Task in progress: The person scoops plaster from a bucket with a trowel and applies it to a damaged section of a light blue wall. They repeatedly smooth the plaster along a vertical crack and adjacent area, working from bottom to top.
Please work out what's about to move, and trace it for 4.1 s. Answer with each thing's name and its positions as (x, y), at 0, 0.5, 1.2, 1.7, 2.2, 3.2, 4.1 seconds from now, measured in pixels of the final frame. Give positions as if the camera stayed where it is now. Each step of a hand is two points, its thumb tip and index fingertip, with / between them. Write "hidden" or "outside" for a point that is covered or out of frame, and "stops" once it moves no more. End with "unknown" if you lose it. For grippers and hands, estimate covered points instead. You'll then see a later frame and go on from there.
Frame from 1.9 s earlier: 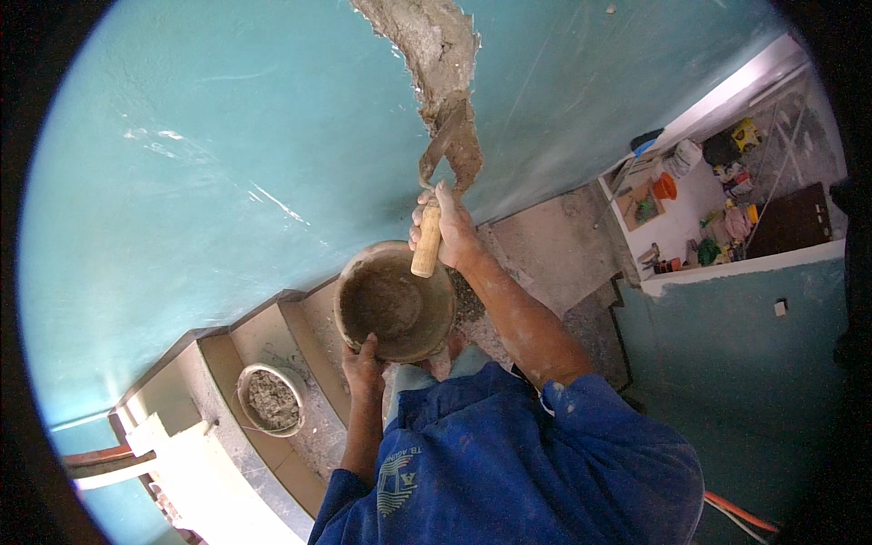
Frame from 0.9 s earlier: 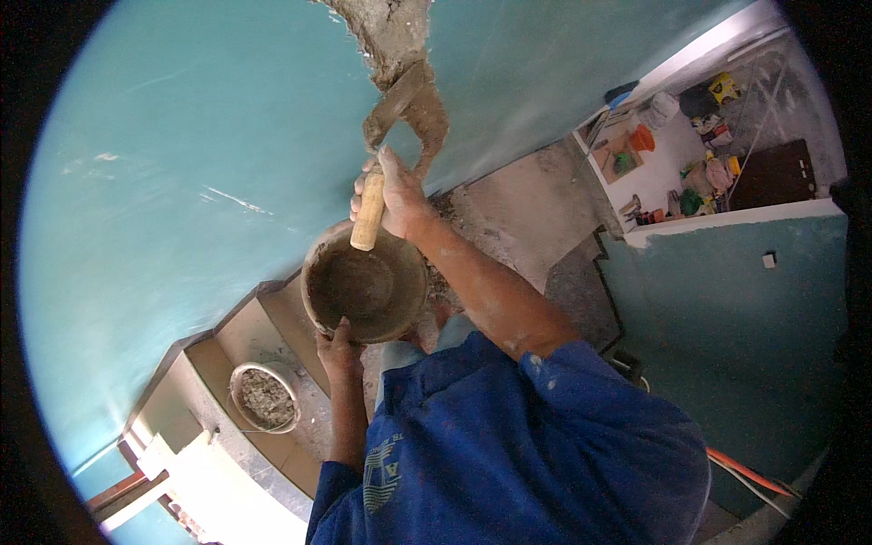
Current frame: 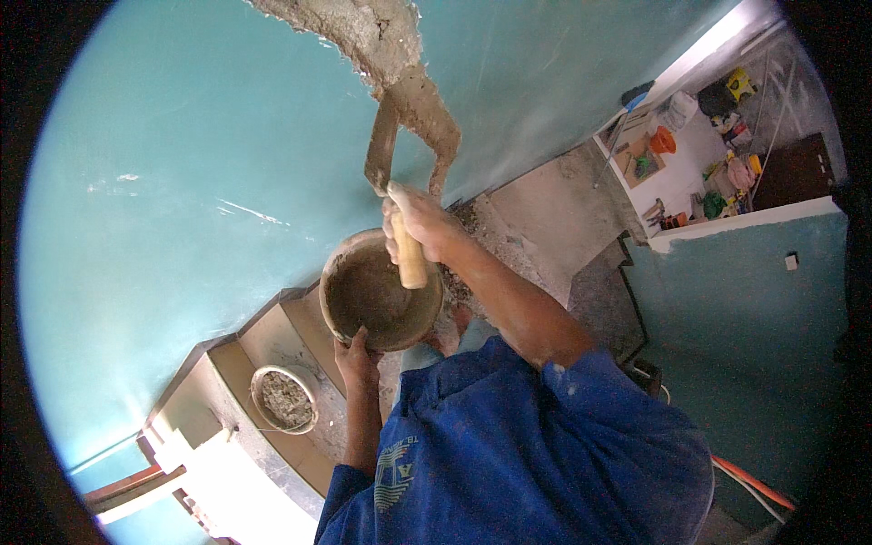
wooden-handled trowel: (383, 177) (397, 195) (510, 62) (497, 71) (423, 260) (409, 297) (445, 167)
round tan plaster basin: (381, 290) (381, 292) (391, 288) (381, 279) (375, 266) (406, 278) (403, 274)
left hand: (363, 328)/(353, 320) (363, 330)/(352, 322) (373, 328)/(361, 316) (365, 317)/(353, 304) (356, 308)/(345, 293) (382, 326)/(368, 305) (377, 323)/(366, 304)
right hand: (392, 184)/(388, 214) (418, 210)/(415, 224) (546, 113)/(547, 90) (528, 127)/(533, 113) (481, 281)/(479, 271) (441, 300)/(452, 292) (463, 205)/(464, 199)

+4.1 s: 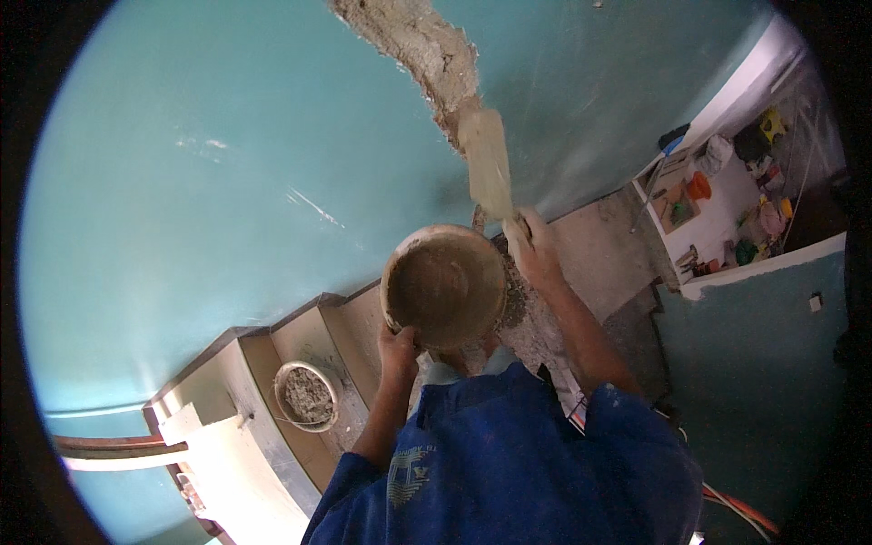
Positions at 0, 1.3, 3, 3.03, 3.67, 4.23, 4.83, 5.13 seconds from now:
wooden-handled trowel: (493, 188) (514, 113) (504, 57) (506, 52) (514, 17) (491, 214) (444, 162) (427, 144)
round tan plaster basin: (444, 286) (436, 304) (444, 281) (443, 282) (432, 292) (404, 304) stops
left hand: (414, 329)/(405, 310) (415, 346)/(403, 327) (417, 320)/(409, 303) (417, 321)/(409, 303) (407, 332)/(399, 313) (377, 342)/(369, 323) (384, 350)/(374, 331) (386, 344)/(376, 327)
right hand: (507, 223)/(508, 219) (554, 161)/(553, 144) (558, 75)/(561, 70) (562, 66)/(565, 61) (586, 62)/(575, 36) (504, 210)/(489, 222) (461, 166)/(449, 180) (431, 158)/(425, 172)

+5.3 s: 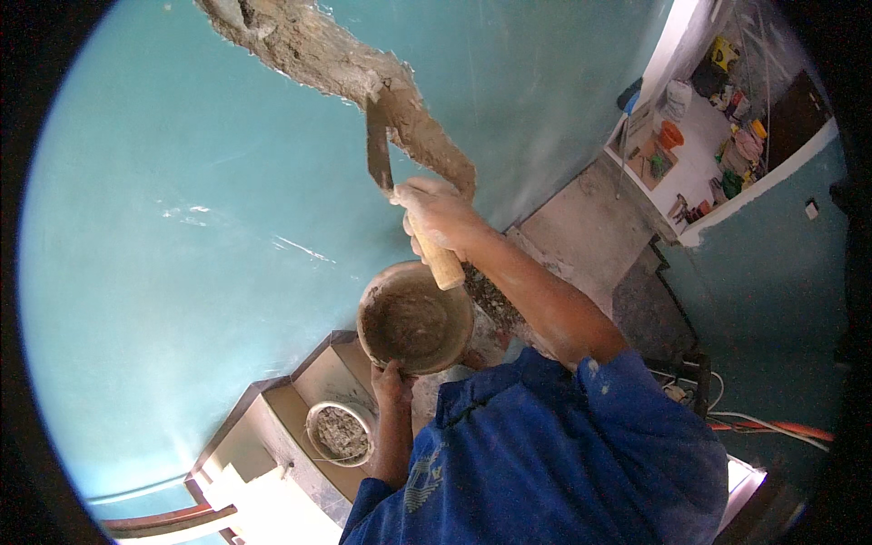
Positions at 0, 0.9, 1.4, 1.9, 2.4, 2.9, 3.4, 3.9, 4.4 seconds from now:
wooden-handled trowel: (384, 180) (467, 121) (465, 65) (478, 120) (487, 326) (484, 303) (522, 322) (553, 306) (573, 289)
round tan plaster basin: (416, 317) (411, 319) (411, 323) (408, 325) (409, 330) (392, 352) (384, 367) stops
left hand: (400, 360)/(388, 346) (408, 360)/(396, 347) (409, 362)/(397, 350) (409, 365)/(399, 352) (418, 375)/(409, 365) (429, 379)/(422, 378) (426, 389)/(428, 391) (327, 462)/(329, 467) (316, 447)/(318, 443)
right hand: (398, 189)/(397, 203) (510, 145)/(525, 136) (509, 93)/(520, 82) (510, 163)/(522, 150) (502, 329)/(517, 325) (512, 312)/(518, 308) (543, 330)/(540, 324) (569, 324)/(570, 315) (587, 310)/(588, 305)

